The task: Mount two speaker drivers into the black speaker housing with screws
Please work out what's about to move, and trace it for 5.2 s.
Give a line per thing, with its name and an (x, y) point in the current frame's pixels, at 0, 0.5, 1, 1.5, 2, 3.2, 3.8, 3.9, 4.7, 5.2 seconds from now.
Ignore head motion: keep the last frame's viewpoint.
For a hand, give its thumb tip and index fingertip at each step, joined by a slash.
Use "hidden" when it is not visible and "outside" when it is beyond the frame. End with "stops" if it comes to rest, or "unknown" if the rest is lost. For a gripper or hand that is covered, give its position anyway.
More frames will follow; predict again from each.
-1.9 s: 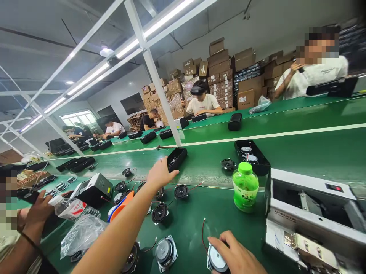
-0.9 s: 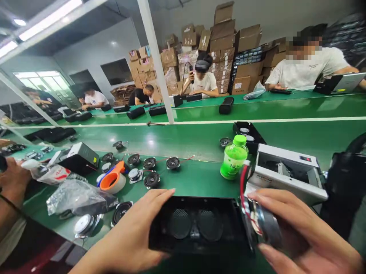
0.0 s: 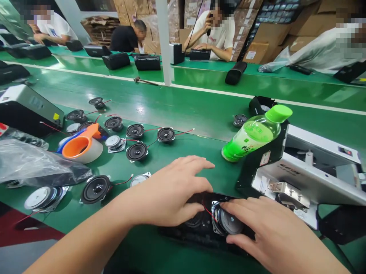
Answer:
speaker driver with red wire: (228, 218) (228, 219) (227, 218) (227, 218) (227, 216) (222, 222) (221, 221) stops
speaker driver with red wire: (140, 182) (140, 182) (140, 182) (140, 182) (140, 182) (144, 186) (140, 193) (156, 198) (199, 214) (194, 212)
left hand: (200, 209)/(209, 196) (200, 199)/(194, 205) (203, 198)/(198, 206) (207, 204)/(200, 208) (206, 204)/(200, 208) (136, 192)/(152, 187) (119, 181)/(140, 162) (136, 198)/(153, 174) (192, 221)/(200, 220) (189, 228)/(197, 209)
right hand: (233, 230)/(222, 211) (237, 229)/(222, 209) (232, 227)/(227, 213) (232, 225)/(223, 212) (233, 222)/(224, 212) (220, 215)/(217, 208) (210, 224)/(201, 212) (212, 223)/(204, 210) (221, 213)/(218, 217) (225, 216)/(218, 220)

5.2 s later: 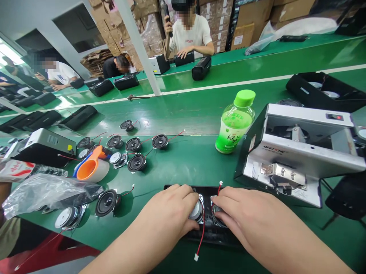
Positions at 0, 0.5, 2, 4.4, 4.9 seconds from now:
left hand: (192, 226)/(197, 206) (186, 219)/(197, 205) (190, 223)/(200, 204) (183, 216)/(188, 191) (182, 212)/(189, 200)

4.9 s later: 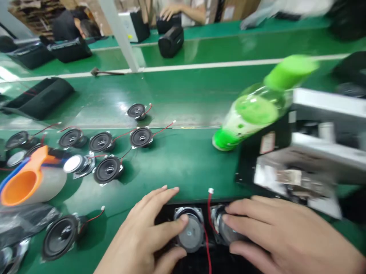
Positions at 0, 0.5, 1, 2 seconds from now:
speaker driver with red wire: (229, 225) (235, 231) stops
speaker driver with red wire: (190, 230) (188, 235) (195, 236) hidden
left hand: (176, 237)/(185, 219) (184, 239)/(205, 202) (193, 271)/(227, 211) (225, 239)/(233, 214)
right hand: (237, 239)/(226, 225) outside unknown

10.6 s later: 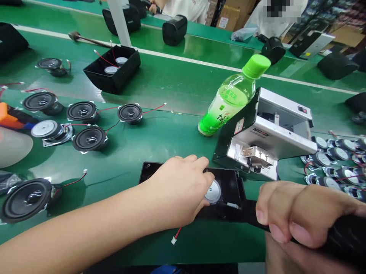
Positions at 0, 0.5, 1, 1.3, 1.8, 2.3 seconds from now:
black electric screwdriver: hidden hidden hidden (315, 259) outside hidden
left hand: (206, 200)/(204, 185) (206, 199)/(203, 185) (207, 201)/(204, 187) (203, 200)/(203, 188) (205, 201)/(205, 186) (198, 196)/(198, 184)

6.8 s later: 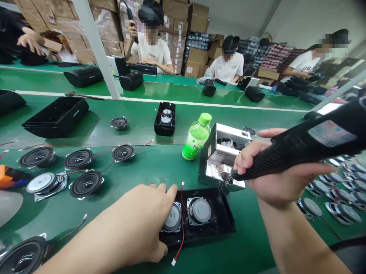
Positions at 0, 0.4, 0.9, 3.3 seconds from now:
black electric screwdriver: (304, 147) (301, 137) (293, 139) (217, 242)
left hand: (157, 244)/(175, 191) (161, 247)/(176, 189) (161, 250)/(175, 193) (167, 250)/(174, 200)

